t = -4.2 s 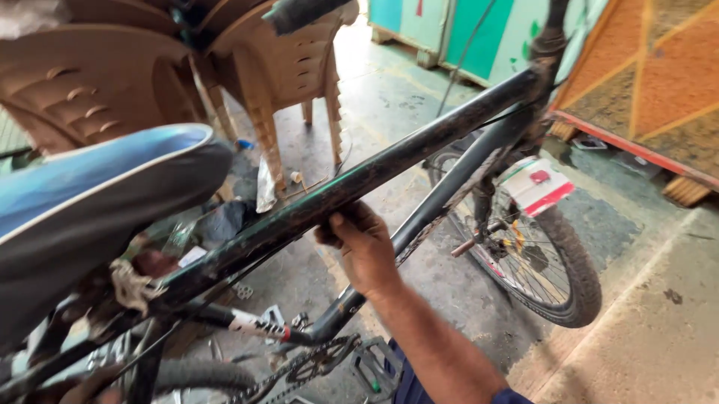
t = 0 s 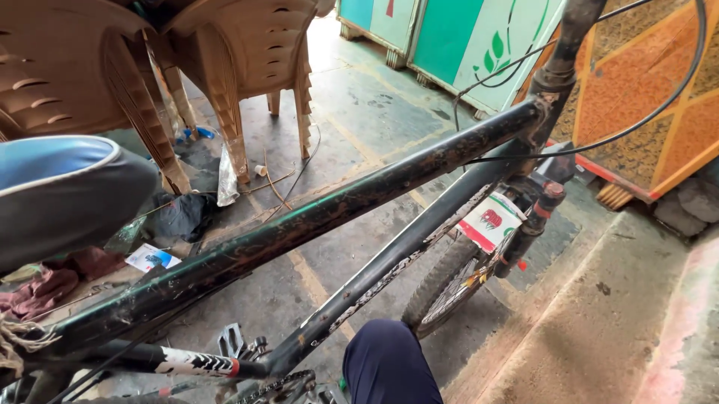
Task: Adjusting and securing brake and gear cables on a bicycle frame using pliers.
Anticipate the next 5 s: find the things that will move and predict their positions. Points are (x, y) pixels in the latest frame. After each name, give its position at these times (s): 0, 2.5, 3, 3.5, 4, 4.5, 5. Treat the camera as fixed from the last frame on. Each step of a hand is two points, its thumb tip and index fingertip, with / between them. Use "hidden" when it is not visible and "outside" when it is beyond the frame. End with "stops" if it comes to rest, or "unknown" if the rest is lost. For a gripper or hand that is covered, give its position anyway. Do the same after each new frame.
black brake cable with steel inner wire: hidden (198, 279) (118, 354) (178, 304) (190, 302) (189, 305) (182, 316)
bicycle front wheel, fork and handlebar assembly: hidden (381, 261) (457, 239) (336, 308) stops

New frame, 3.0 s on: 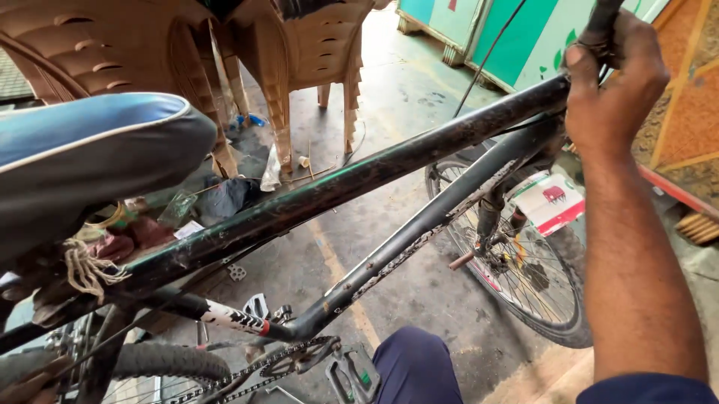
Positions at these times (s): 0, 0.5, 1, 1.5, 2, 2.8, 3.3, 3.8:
black brake cable with steel inner wire: (169, 303) (228, 267) (239, 266) (238, 269) (231, 278) (233, 280) (248, 268) (227, 282)
bicycle front wheel, fork and handlebar assembly: (511, 249) (377, 297) stops
left hand: (157, 288)/(141, 263) (111, 358)/(77, 335) (132, 347)/(113, 320) (158, 335)/(112, 329) (161, 356)/(121, 359) (154, 376)/(134, 384) (181, 352)/(158, 336) (150, 345)/(129, 328)
right hand: (583, 62)/(602, 31) (361, 240)/(359, 223) (136, 322)/(120, 312) (138, 316)/(135, 306) (139, 319)/(136, 310) (121, 324)/(150, 306) (129, 321)/(153, 303) (246, 298)/(247, 284)

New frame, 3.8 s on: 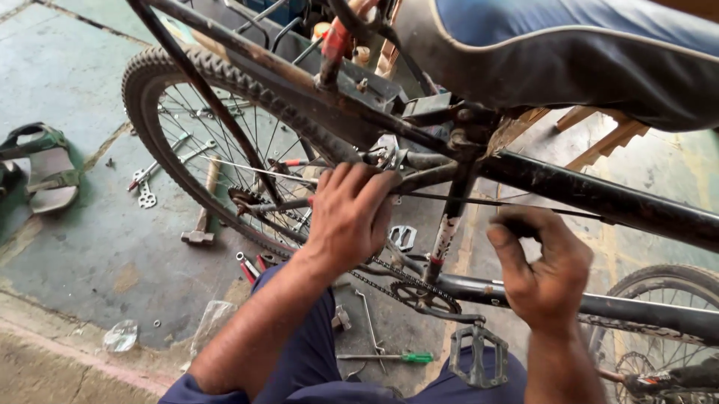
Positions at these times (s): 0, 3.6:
left hand: (391, 197)/(392, 174) (362, 160)/(362, 152)
right hand: (494, 226)/(501, 217) outside

